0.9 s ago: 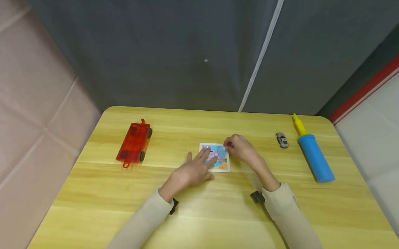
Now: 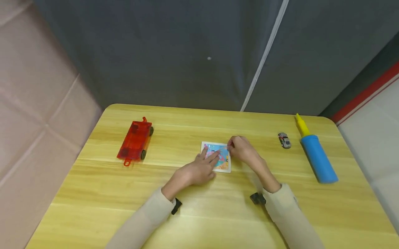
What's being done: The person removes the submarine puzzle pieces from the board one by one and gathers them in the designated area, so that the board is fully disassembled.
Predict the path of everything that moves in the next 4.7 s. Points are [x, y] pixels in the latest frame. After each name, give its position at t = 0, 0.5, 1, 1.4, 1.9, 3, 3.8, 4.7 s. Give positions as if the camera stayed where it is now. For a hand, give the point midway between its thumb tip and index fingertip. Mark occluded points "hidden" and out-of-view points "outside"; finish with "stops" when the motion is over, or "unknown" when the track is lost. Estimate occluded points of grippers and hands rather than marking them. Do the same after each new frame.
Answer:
light blue corner puzzle piece: [224, 148] [224, 148] [224, 148] [224, 148] [224, 148] [261, 145] [268, 152] [265, 153]
right hand: [229, 148] [229, 148] [230, 148] [231, 146] [229, 147] [265, 143] [272, 150] [264, 150]

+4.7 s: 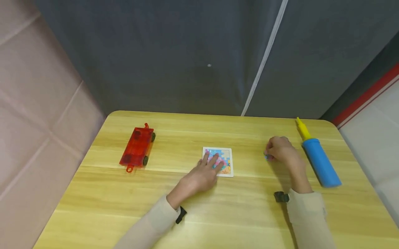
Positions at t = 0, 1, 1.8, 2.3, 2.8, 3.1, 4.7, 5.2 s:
blue edge puzzle piece: [217, 151] [217, 151] [217, 151] [217, 152] [234, 145] [250, 147] [249, 152] [252, 152]
right hand: [266, 153] [224, 153] [224, 155] [222, 152] [240, 144] [254, 146] [253, 150] [216, 151]

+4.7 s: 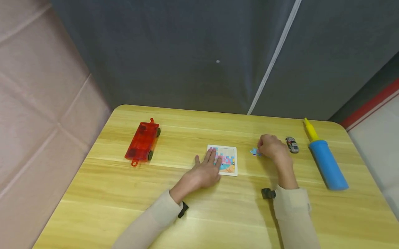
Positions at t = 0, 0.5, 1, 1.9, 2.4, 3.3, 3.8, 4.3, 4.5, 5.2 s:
blue and purple corner puzzle piece: [213, 149] [213, 149] [213, 149] [213, 149] [214, 149] [227, 145] [246, 149] [244, 149] [243, 150] hidden
right hand: [259, 149] [221, 150] [219, 148] [220, 148] [219, 147] [230, 143] [249, 148] [247, 148] [247, 148] [233, 156]

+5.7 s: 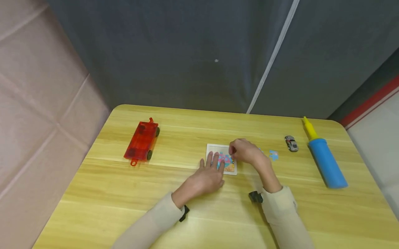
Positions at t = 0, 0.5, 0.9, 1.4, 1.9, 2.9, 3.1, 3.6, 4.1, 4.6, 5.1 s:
blue and pink edge puzzle piece: [229, 159] [229, 159] [229, 159] [230, 157] [230, 158] [274, 163] [277, 166] stops
right hand: [233, 158] [233, 157] [234, 157] [235, 155] [233, 157] [279, 162] [283, 165] [281, 163] [259, 155] [223, 154] [223, 157]

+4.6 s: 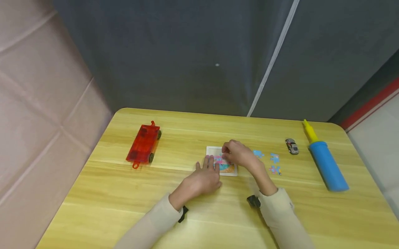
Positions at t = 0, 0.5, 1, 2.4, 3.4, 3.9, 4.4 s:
pink puzzle piece: [221, 160] [221, 160] [221, 160] [220, 161] [223, 159] [258, 164] [261, 167]
right hand: [224, 156] [224, 159] [224, 160] [226, 158] [229, 156] [261, 163] [264, 166]

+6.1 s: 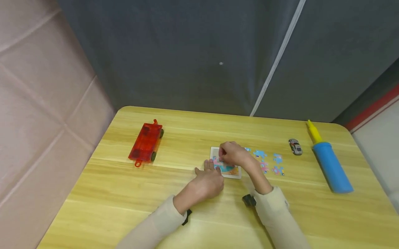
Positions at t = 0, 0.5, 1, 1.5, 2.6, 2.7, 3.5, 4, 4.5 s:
pale pink and blue puzzle piece: [216, 160] [217, 161] [229, 158] [247, 163] [248, 165] [248, 165] hidden hidden hidden
left hand: [221, 177] [220, 177] [220, 176] [220, 176] [225, 180] stops
right hand: [220, 160] [220, 158] [231, 155] [251, 160] [251, 162] [247, 161] [234, 168] [233, 168] [231, 165]

